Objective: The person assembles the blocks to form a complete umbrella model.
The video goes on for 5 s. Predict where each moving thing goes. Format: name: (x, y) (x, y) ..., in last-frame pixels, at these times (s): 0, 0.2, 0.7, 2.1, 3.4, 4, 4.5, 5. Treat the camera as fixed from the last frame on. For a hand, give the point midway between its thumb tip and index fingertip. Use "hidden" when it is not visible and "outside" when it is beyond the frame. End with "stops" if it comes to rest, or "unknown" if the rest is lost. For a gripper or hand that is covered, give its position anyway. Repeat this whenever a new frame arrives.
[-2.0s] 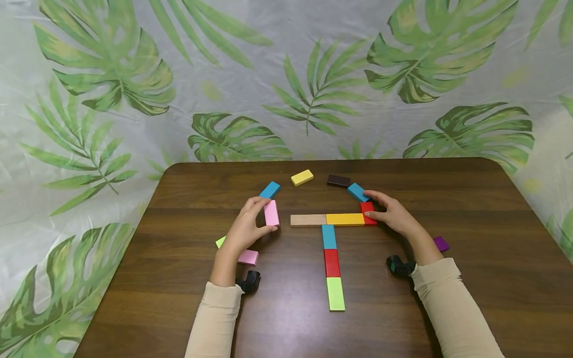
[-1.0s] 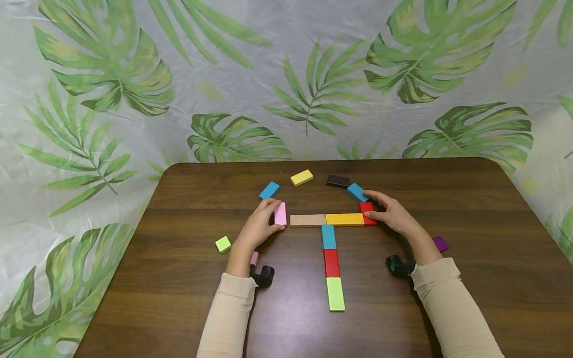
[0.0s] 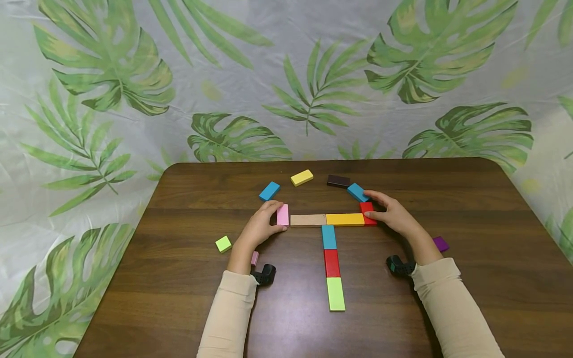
blue rectangular block: (269, 191) (269, 191) (269, 191) (269, 191) (271, 190) (280, 186) (287, 190) (289, 192)
left hand: (289, 214) (290, 214) (291, 215) (271, 194) (271, 194) (280, 191) (288, 194) (289, 195)

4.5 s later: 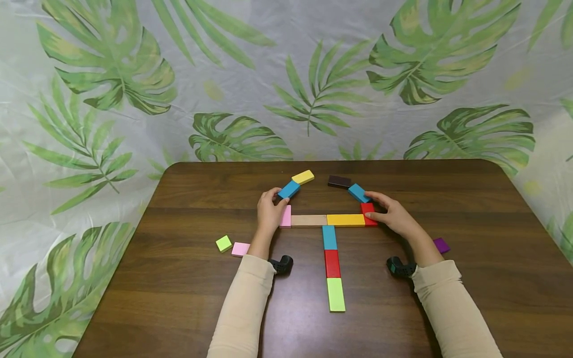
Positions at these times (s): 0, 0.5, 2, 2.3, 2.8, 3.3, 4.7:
left hand: (289, 194) (290, 195) (289, 197) (290, 196) (292, 196) (293, 196) (301, 179)

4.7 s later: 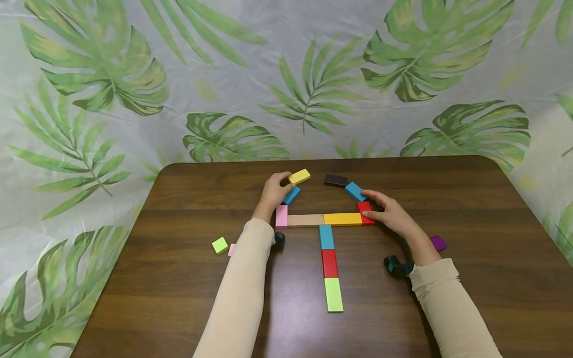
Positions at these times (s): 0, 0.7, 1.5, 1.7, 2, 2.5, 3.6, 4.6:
left hand: (297, 178) (300, 179) (305, 183) stops

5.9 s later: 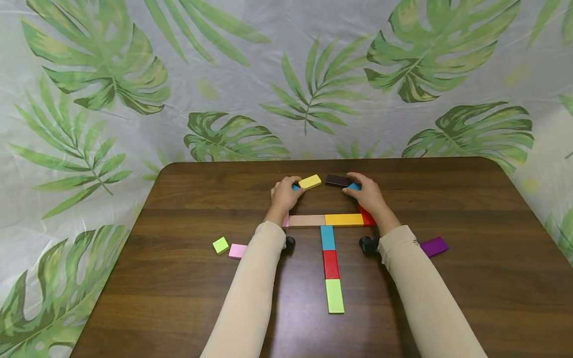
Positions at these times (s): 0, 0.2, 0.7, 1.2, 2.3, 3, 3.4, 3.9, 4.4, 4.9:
left hand: (307, 183) (307, 183) (307, 183) (308, 183) (308, 181) (296, 168) (276, 181) (255, 210) (249, 234) (247, 247)
right hand: (348, 181) (348, 181) (347, 180) (346, 181) (345, 177) (354, 170) (384, 179) (413, 206) (427, 223) (438, 231)

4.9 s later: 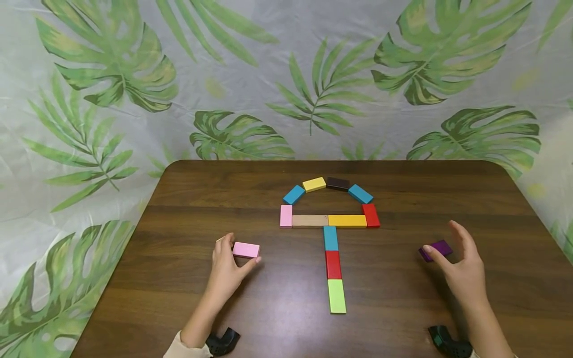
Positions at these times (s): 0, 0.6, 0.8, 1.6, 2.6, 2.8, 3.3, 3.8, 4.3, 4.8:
pink rectangular block: (246, 250) (247, 250) (247, 250) (250, 247) (266, 256) (272, 262) (287, 278) (294, 291) (298, 302) (299, 309)
purple rectangular block: (436, 250) (435, 250) (436, 250) (437, 249) (407, 256) (399, 264) (374, 287) (355, 309) (345, 327) (342, 337)
left hand: (251, 245) (252, 247) (251, 247) (255, 246) (271, 257) (278, 262) (291, 277) (297, 290) (302, 301) (302, 308)
right hand: (442, 234) (440, 243) (439, 245) (437, 244) (403, 254) (396, 262) (371, 284) (352, 305) (342, 322) (338, 333)

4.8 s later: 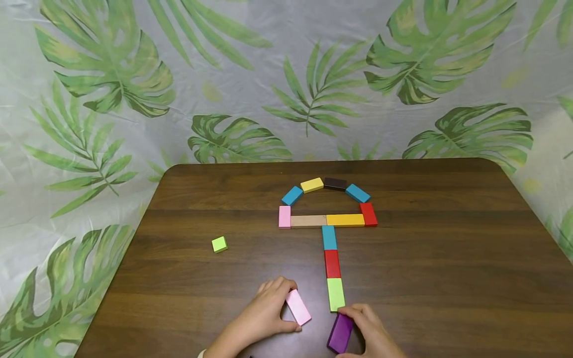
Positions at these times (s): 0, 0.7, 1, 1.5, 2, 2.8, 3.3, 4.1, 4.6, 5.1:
pink rectangular block: (298, 307) (298, 308) (298, 309) (303, 314) (307, 318) stops
left hand: (302, 307) (302, 303) (302, 303) (307, 309) (310, 312) (312, 312) (311, 304) (265, 254) (240, 241) (228, 242)
right hand: (338, 331) (338, 334) (339, 330) (337, 326) (336, 326) (335, 323) (334, 318) stops

